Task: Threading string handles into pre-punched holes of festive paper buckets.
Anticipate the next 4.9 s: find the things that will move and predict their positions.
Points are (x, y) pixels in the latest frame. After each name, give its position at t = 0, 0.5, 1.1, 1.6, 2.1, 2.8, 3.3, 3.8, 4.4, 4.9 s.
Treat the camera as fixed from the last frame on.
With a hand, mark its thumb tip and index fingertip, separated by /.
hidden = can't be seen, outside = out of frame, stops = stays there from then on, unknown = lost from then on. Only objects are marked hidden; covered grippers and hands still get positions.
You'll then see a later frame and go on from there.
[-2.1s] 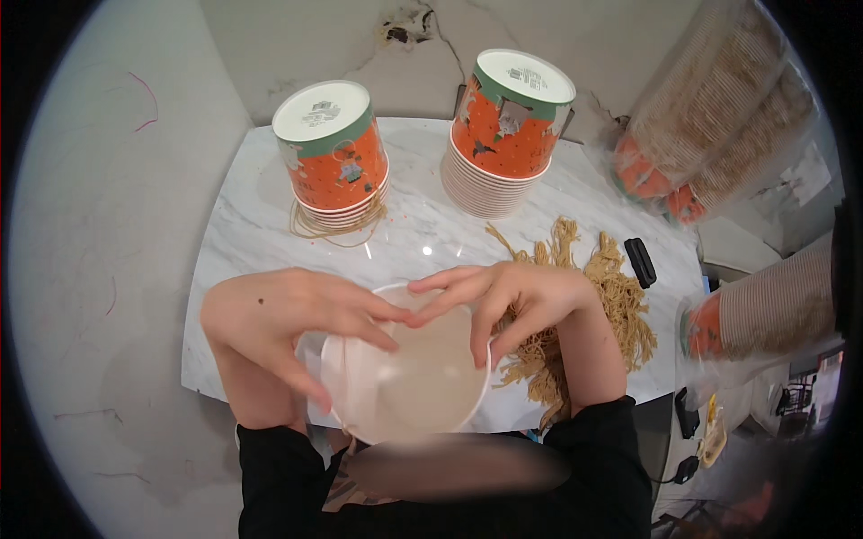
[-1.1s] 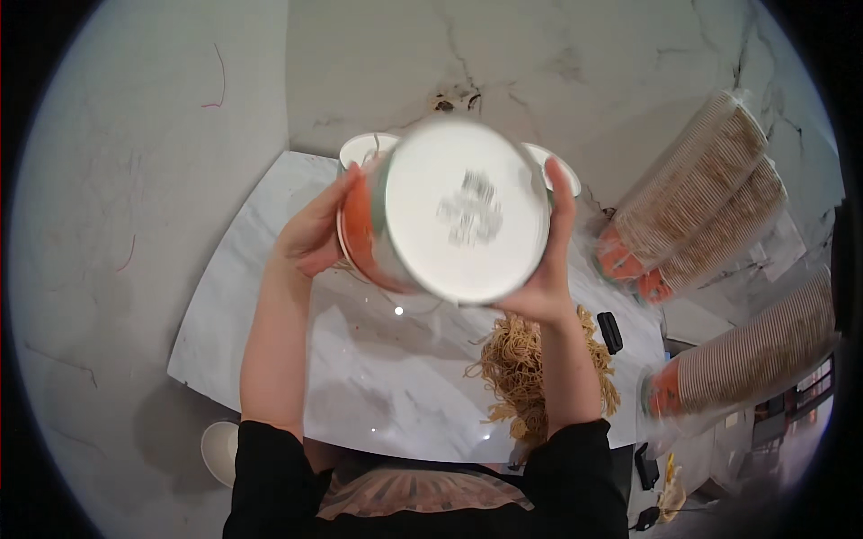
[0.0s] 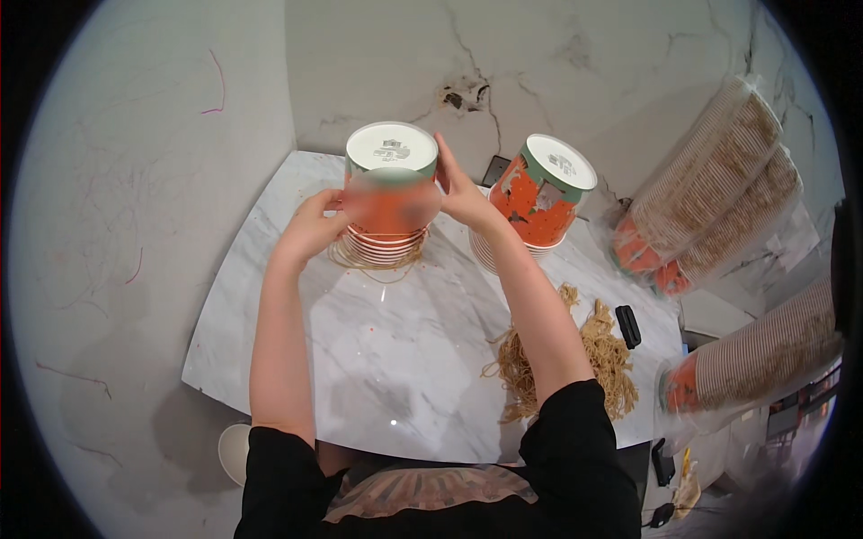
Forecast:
orange Halloween paper bucket: (542, 191) (534, 190) (585, 114) (488, 243) (471, 289) (467, 284) (456, 293) (454, 310) (469, 308) (478, 284)
tan string handle: hidden hidden hidden hidden hidden (532, 311) (429, 192) (464, 254) (473, 263) (486, 269)
left hand: (364, 206)/(349, 201) (369, 212)/(347, 190) (368, 186)/(325, 147) (443, 249)/(440, 227) (454, 264)/(451, 244) (419, 236)/(436, 238) (414, 205)/(438, 236) (448, 254)/(450, 269) (458, 274)/(464, 272) (469, 295)/(466, 224)
right hand: (412, 201)/(440, 132) (539, 181)/(550, 172) (607, 126)/(628, 119) (551, 274)/(554, 260) (486, 373)/(483, 365) (541, 310)/(541, 308) (473, 194)/(475, 189) (481, 258)/(484, 247) (488, 267)/(488, 261) (495, 275)/(500, 267)

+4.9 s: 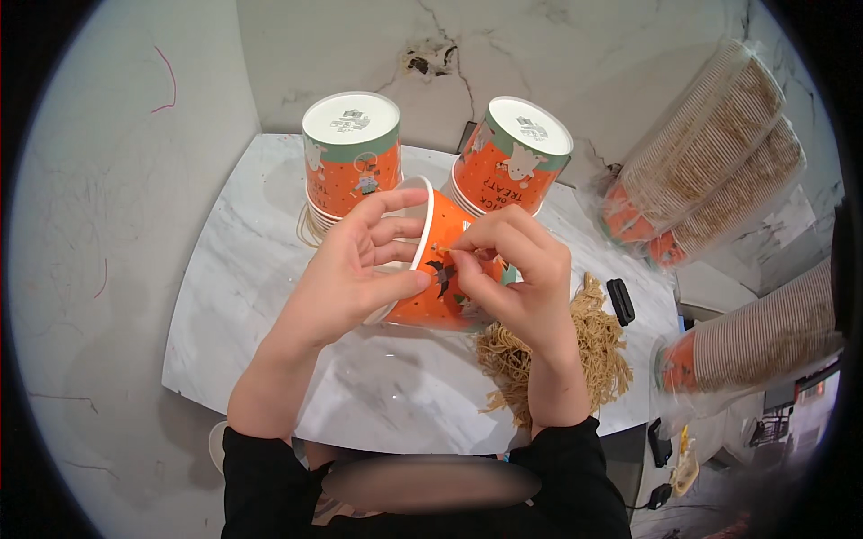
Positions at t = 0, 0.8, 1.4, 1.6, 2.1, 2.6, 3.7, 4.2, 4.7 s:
orange Halloween paper bucket: (440, 269) (418, 268) (419, 277) (407, 299) (424, 357) (428, 357) (392, 444) (399, 385) (420, 370)
tan string handle: (450, 251) (450, 248) (461, 248) (429, 262) (447, 281) (453, 274) (487, 441) (420, 330) (425, 270)
left hand: (430, 282)/(427, 199) (429, 251)/(442, 239) (398, 237)/(393, 230) (421, 254)/(416, 247) (443, 293)/(437, 276) (440, 287)/(441, 279) (462, 426)/(455, 423) (435, 319)/(434, 321) (419, 277)/(420, 285)
right hand: (463, 257)/(467, 248) (462, 257)/(467, 245) (478, 236)/(471, 231) (442, 273)/(434, 261) (452, 267)/(449, 264) (458, 251)/(457, 247) (490, 519)/(495, 486) (502, 334)/(494, 297) (447, 267)/(440, 259)

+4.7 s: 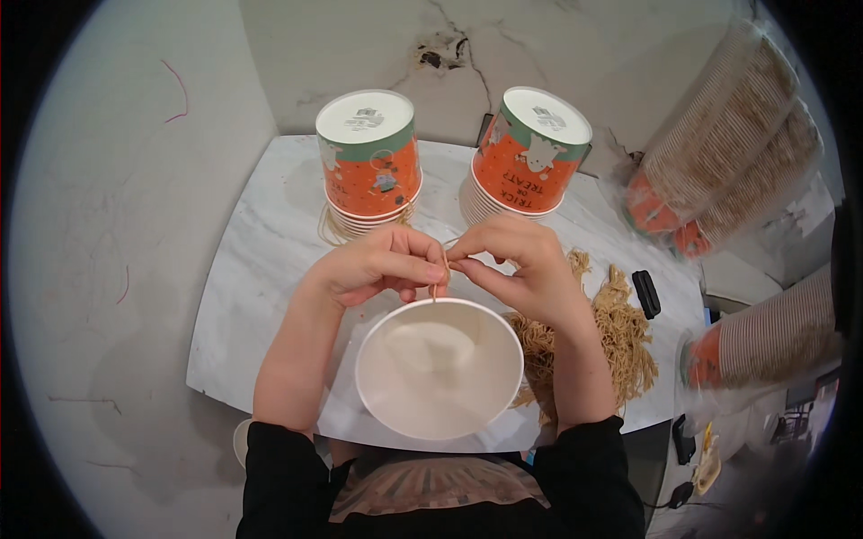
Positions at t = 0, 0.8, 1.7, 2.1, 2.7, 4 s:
orange Halloween paper bucket: (440, 368) (455, 337) (453, 328) (461, 360) (462, 368) (458, 350)
tan string handle: (444, 267) (450, 245) (458, 247) (445, 271) stops
left hand: (437, 274)/(439, 283) (458, 255)/(449, 207) (450, 253)/(446, 245) (442, 267)/(434, 263) (452, 274)/(441, 256) (438, 248)/(438, 260)
right hand: (466, 263)/(459, 255) (467, 250)/(463, 241) (471, 246)/(472, 240) (457, 256)/(456, 254) (463, 254)/(461, 251) (453, 264)/(460, 258)

